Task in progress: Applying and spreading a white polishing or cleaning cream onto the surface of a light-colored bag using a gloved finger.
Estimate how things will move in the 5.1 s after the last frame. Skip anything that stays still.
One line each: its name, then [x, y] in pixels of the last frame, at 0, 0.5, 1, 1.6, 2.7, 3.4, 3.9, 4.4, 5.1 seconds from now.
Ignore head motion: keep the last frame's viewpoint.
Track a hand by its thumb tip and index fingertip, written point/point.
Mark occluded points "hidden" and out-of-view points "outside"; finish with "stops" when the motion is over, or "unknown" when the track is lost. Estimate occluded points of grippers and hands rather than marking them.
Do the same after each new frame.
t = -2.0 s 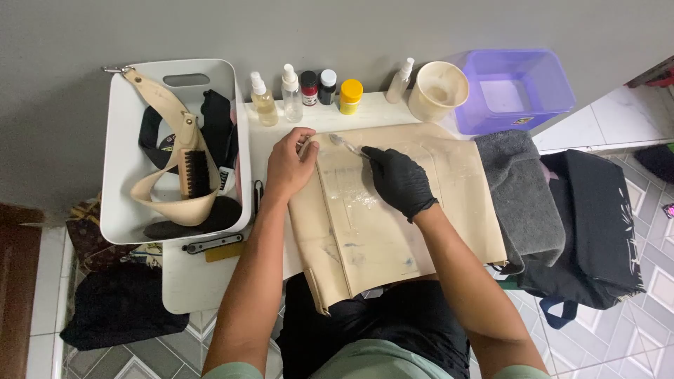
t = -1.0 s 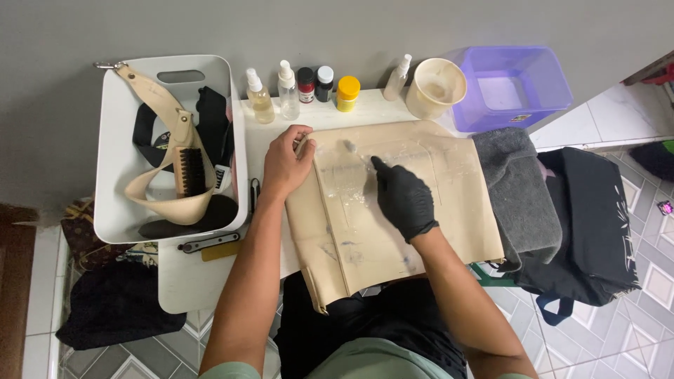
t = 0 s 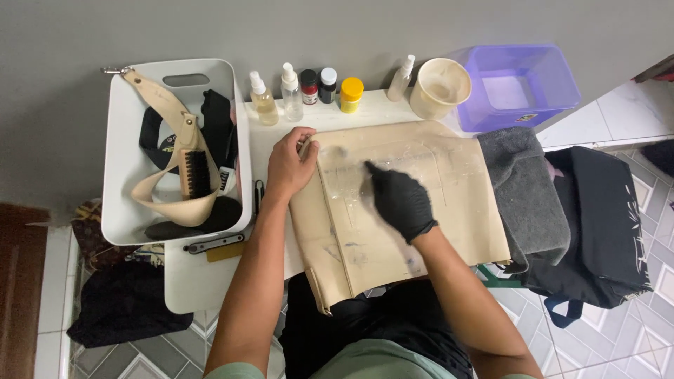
clear-handled toothbrush: [358, 160] [374, 152] [379, 167] [395, 171] [389, 178] [404, 164] [393, 171] [393, 183] [385, 194]
right hand: [376, 180]/[369, 169] [390, 171]/[383, 155] [400, 191]/[388, 175] [412, 200]/[404, 178] [407, 208]/[398, 186] [418, 194]/[411, 172] [410, 196]/[402, 179] [407, 216]/[401, 189] [402, 223]/[394, 204]

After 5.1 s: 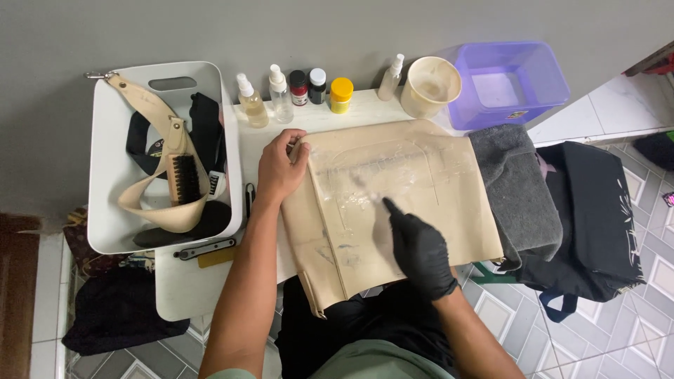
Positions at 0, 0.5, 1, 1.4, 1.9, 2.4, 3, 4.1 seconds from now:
clear-handled toothbrush: [376, 195] [381, 190] [389, 190] [367, 194] [372, 181] [339, 199] [380, 204] [368, 201]
right hand: [394, 224]/[386, 204] [397, 217]/[391, 201] [401, 213]/[398, 202] [386, 218]/[377, 201] [392, 209]/[383, 189] [358, 215]/[347, 199] [397, 225]/[389, 212] [388, 218]/[377, 198]

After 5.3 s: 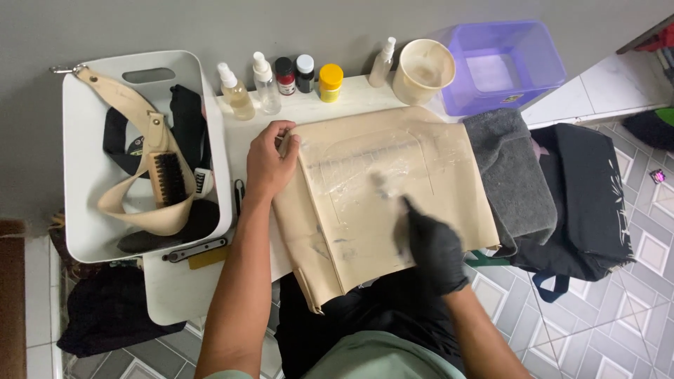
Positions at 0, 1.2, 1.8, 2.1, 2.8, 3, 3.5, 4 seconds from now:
clear-handled toothbrush: [394, 193] [410, 164] [385, 170] [403, 166] [409, 163] [383, 177] [399, 170] [331, 196]
right hand: [412, 221]/[406, 203] [425, 189]/[421, 176] [402, 204]/[395, 188] [419, 196]/[413, 182] [422, 189]/[419, 167] [397, 199]/[390, 184] [413, 194]/[406, 173] [348, 213]/[336, 196]

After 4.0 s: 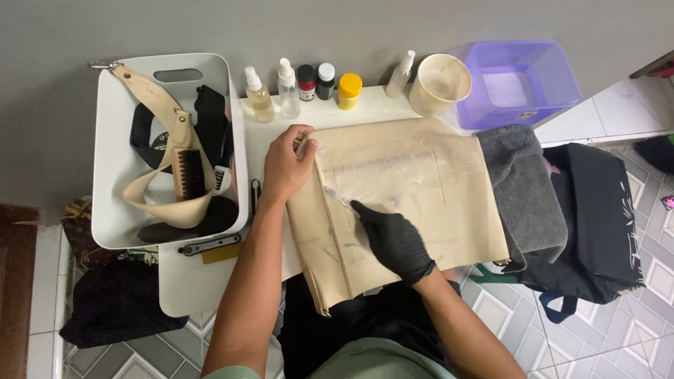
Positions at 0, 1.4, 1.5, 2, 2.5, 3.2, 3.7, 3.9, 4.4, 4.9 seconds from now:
clear-handled toothbrush: [345, 200] [343, 174] [348, 168] [339, 167] [362, 142] [332, 159] [368, 148] [344, 170] [341, 183] [353, 168]
right hand: [361, 218]/[350, 201] [365, 206]/[351, 179] [371, 196]/[358, 171] [359, 197]/[347, 174] [376, 171]/[368, 144] [352, 186]/[340, 166] [384, 175]/[377, 155] [368, 195]/[355, 176] [359, 202]/[347, 187] [370, 197]/[362, 176]

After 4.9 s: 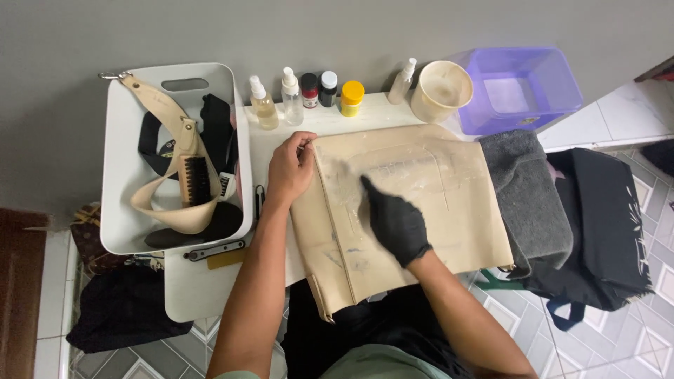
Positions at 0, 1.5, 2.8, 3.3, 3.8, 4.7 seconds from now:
clear-handled toothbrush: [356, 174] [364, 189] [346, 183] [348, 185] [363, 174] [343, 185]
right hand: [373, 202]/[365, 181] [379, 216]/[369, 197] [363, 207]/[353, 188] [364, 209]/[354, 192] [378, 197]/[370, 182] [357, 205]/[348, 190]

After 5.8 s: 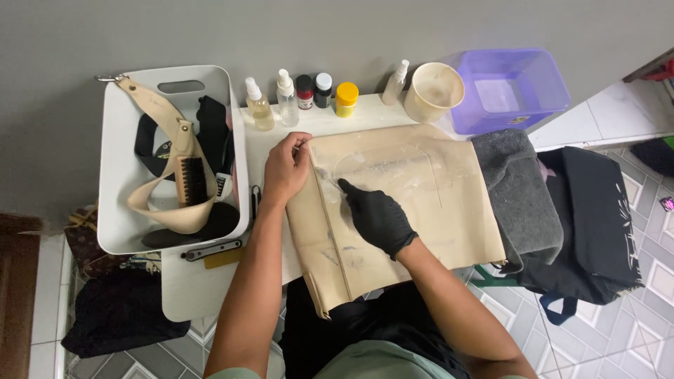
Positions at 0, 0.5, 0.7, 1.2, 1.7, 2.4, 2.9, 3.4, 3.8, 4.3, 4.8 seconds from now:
clear-handled toothbrush: [334, 178] [335, 171] [357, 151] [344, 155] [369, 157] [389, 172] [417, 149] [416, 141] [388, 163] [383, 170] [357, 172]
right hand: [352, 201]/[340, 185] [353, 193]/[344, 176] [370, 178]/[364, 154] [359, 175]/[352, 157] [384, 182]/[381, 172] [404, 183]/[398, 178] [428, 166]/[424, 160] [430, 162]/[424, 147] [406, 181]/[398, 171] [399, 196]/[389, 177] [375, 189]/[368, 179]

